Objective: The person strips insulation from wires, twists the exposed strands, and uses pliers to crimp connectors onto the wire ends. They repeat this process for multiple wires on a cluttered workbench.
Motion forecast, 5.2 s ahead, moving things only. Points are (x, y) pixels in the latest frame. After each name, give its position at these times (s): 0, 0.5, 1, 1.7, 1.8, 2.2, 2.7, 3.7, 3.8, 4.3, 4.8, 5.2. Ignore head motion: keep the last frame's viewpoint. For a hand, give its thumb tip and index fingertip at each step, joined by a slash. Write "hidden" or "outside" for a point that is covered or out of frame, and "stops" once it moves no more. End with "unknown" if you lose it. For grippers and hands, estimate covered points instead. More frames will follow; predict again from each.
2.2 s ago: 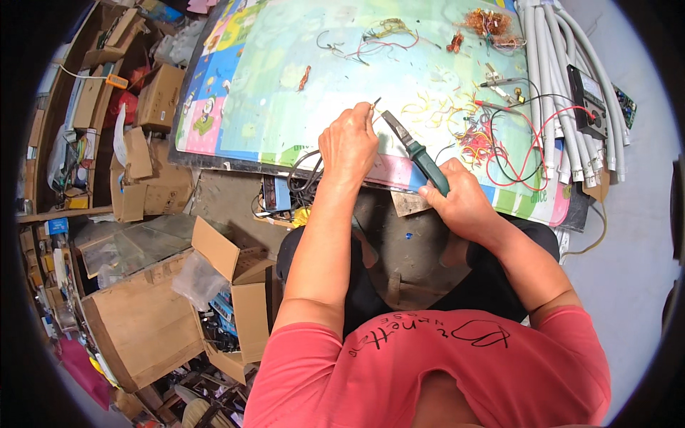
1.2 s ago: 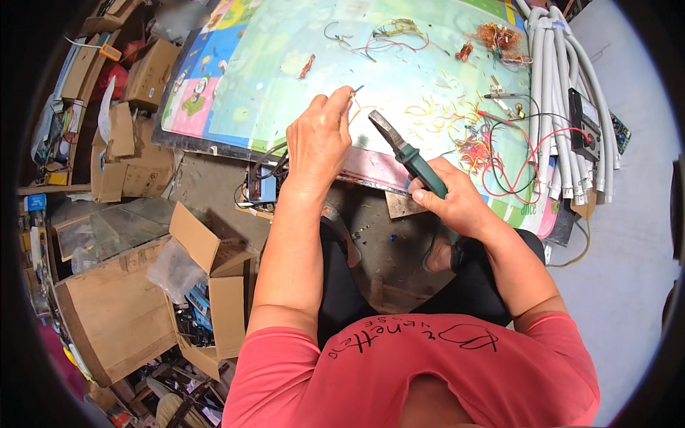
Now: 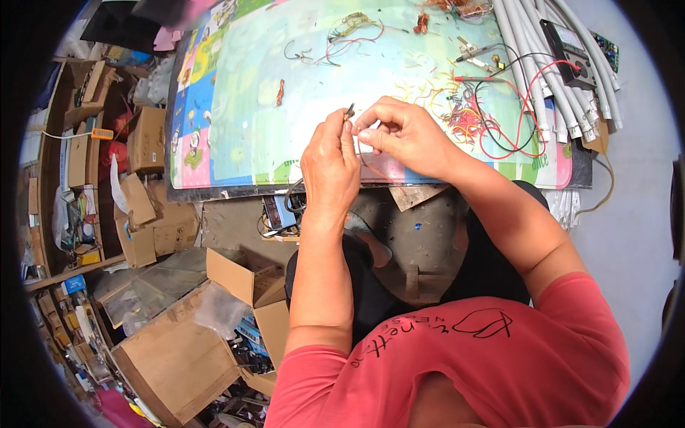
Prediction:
black metal scissors: (330, 150) (340, 143) (350, 152) (348, 148) (349, 148) (351, 145) (349, 145) (351, 135) stops
thin red and yellow wire bunch: (358, 138) (361, 122) (361, 128) (372, 136) (373, 135) (374, 122) (368, 122) (367, 112) stops
left hand: (347, 124)/(345, 114) (350, 122)/(356, 122) (347, 116)/(359, 131) (360, 120)/(366, 128) (360, 120)/(366, 128) (365, 117)/(365, 124) (356, 119)/(365, 125) (357, 107)/(368, 111) (356, 105)/(369, 111) (364, 111)/(369, 117) stops
right hand: (366, 137)/(361, 131) (369, 118)/(374, 121) (369, 125)/(369, 120) (373, 122)/(373, 119) (375, 121)/(374, 119) (376, 125)/(380, 124) (376, 113)/(372, 116) (370, 111)/(371, 117) (372, 110)/(369, 115) (375, 109)/(374, 111) (372, 116)/(377, 118) (371, 113)/(380, 115)

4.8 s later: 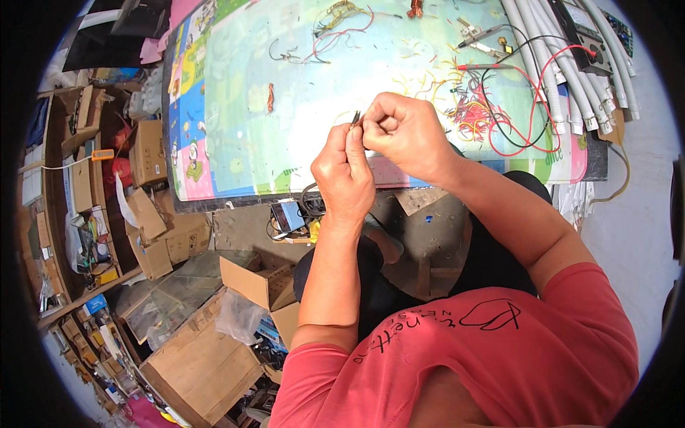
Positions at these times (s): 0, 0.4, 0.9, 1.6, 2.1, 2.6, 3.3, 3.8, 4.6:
green-handled pliers: (453, 151) (453, 151) hidden hidden hidden hidden hidden hidden (424, 129)
black metal scissors: (341, 155) (342, 154) (339, 154) (337, 151) (335, 157) (337, 161) (326, 163) (332, 161) (337, 170)
thin red and yellow wire bunch: (361, 127) (359, 125) (361, 129) (358, 116) (360, 131) (365, 144) (345, 136) (352, 136) (361, 164)
left hand: (354, 127)/(360, 127) (351, 124)/(362, 128) (352, 125)/(361, 127) (348, 120)/(359, 116) (352, 129)/(358, 130) (361, 136)/(362, 139) (324, 132)/(339, 142) (342, 131)/(354, 138) (334, 134)/(344, 142)
right hand: (363, 130)/(370, 130) (362, 126)/(372, 127) (366, 128)/(370, 126) (364, 129)/(372, 134) (367, 129)/(381, 132) (368, 139)/(382, 146) (360, 122)/(362, 132) (355, 130)/(357, 126) (434, 161)/(445, 124)

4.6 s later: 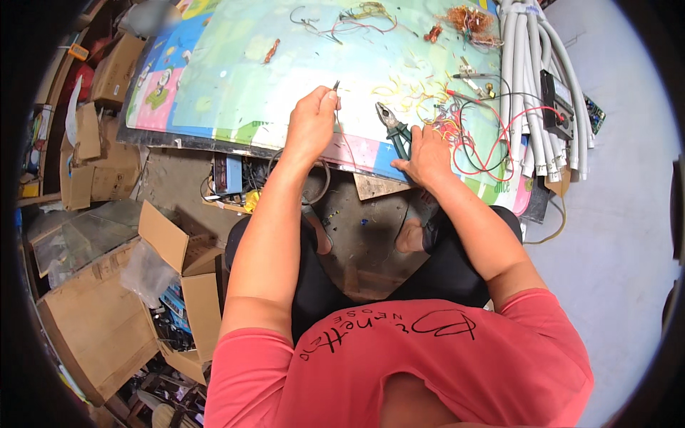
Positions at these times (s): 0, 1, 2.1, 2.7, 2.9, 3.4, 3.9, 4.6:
green-handled pliers: (397, 132) (406, 135) (409, 151) (409, 154) (399, 136) (398, 136) (399, 139) (398, 143)
black metal scissors: (318, 131) (318, 131) (324, 140) (284, 116) (301, 125) (310, 124) (310, 126) (283, 116)
thin red and yellow wire bunch: (342, 133) (348, 141) (364, 133) (301, 98) (332, 123) (350, 109) (353, 113) (302, 95)
left hand: (331, 96)/(334, 109) (352, 109)/(348, 117) (362, 126)/(360, 133) (296, 79)/(301, 92) (329, 99)/(327, 108) (346, 103)/(344, 106) (348, 109)/(345, 111) (298, 78)/(301, 95)
right hand: (397, 161)/(418, 132) (416, 163)/(425, 159) (424, 174)/(433, 167) (416, 179)/(425, 172) (408, 162)/(414, 153) (408, 163)/(413, 152) (410, 164)/(416, 153) (406, 168)/(411, 160)

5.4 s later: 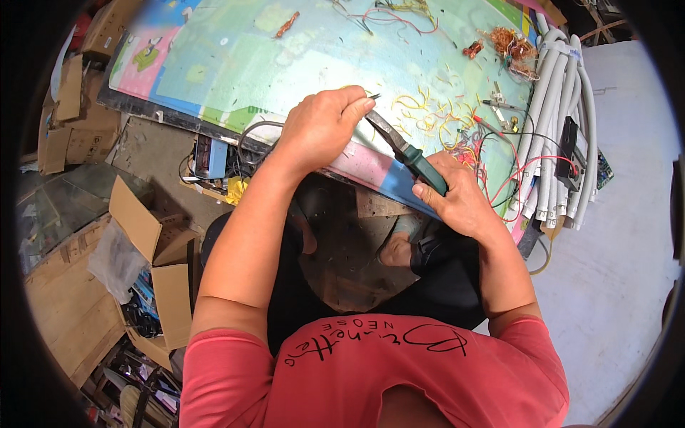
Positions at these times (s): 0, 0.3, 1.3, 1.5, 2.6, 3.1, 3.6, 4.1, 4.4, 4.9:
green-handled pliers: (408, 155) (412, 155) (402, 166) (398, 162) (393, 154) (421, 135) hidden hidden hidden hidden
black metal scissors: (317, 124) (315, 124) (315, 134) (317, 128) (300, 112) (328, 118) (358, 117) (381, 117) (375, 117) (383, 120)
thin red and yellow wire bunch: (363, 117) (360, 122) (358, 129) (353, 125) (329, 102) (364, 107) (395, 114) (411, 105) (407, 98) (414, 101)
left hand: (369, 104)/(358, 113) (367, 105)/(361, 112) (368, 112)/(349, 132) (363, 101)/(352, 119) (332, 75)/(330, 101) (363, 85)/(355, 110) (397, 94)/(381, 118) (414, 90)/(403, 114) (407, 93)/(403, 111) (411, 96)/(407, 111)
right hand: (417, 191)/(421, 177) (417, 191)/(423, 179) (411, 195)/(415, 183) (402, 192)/(407, 187) (400, 186)/(405, 174) (422, 154)/(434, 130) (403, 119)/(402, 120) (421, 104)/(415, 105) (421, 112)/(417, 109) (424, 102)/(427, 106)

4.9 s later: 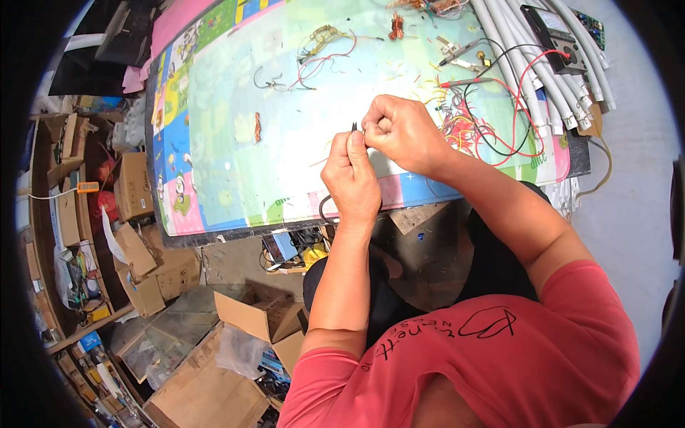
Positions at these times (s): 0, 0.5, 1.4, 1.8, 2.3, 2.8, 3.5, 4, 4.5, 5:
black metal scissors: (348, 168) (340, 173) (343, 170) (335, 164) (339, 168) (335, 167) (337, 174) (319, 178) (331, 173) (339, 175)
thin red and yellow wire bunch: (361, 134) (350, 138) (349, 138) (348, 139) (348, 139) (351, 144) (348, 152) (326, 153) (350, 152) (345, 152)
left hand: (352, 136)/(363, 145) (326, 133)/(343, 154) (336, 130)/(347, 144) (344, 136)/(351, 143) (349, 139)/(352, 145) (345, 138)/(351, 146) (352, 153)/(354, 157) (327, 151)/(332, 158) (342, 148)/(348, 158) (353, 153)/(356, 162)
right hand: (369, 128)/(376, 126) (364, 117)/(372, 121) (358, 131)/(351, 129) (356, 136)/(356, 135) (360, 141)/(365, 138) (361, 141)/(362, 140) (362, 154)/(380, 154) (360, 142)/(360, 149) (359, 151)/(360, 148) (364, 154)/(369, 153)

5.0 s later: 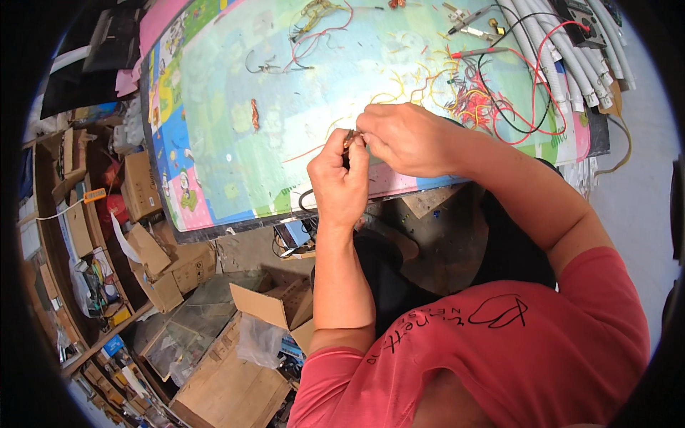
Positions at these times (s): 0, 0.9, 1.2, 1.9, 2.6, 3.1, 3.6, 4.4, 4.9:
black metal scissors: (344, 164) (342, 175) (339, 174) (341, 177) (333, 177) (348, 175) (349, 172) (344, 160) (359, 166)
thin red and yellow wire bunch: (349, 138) (356, 152) (349, 150) (356, 154) (351, 153) (353, 141) (357, 138) (350, 131) (347, 123)
left hand: (358, 138)/(362, 148) (358, 153)/(362, 161) (359, 154)/(361, 162) (353, 159)/(356, 164) (345, 151)/(352, 161) (356, 148)/(344, 140) (353, 137)/(344, 136) (344, 129)/(343, 115) (347, 124)/(353, 130)
right hand: (370, 140)/(376, 137) (372, 151)/(387, 154) (375, 155)/(386, 164) (370, 154)/(388, 151) (364, 151)/(372, 167) (364, 139)/(377, 160) (365, 125)/(375, 143) (366, 133)/(379, 139) (366, 131)/(378, 132)

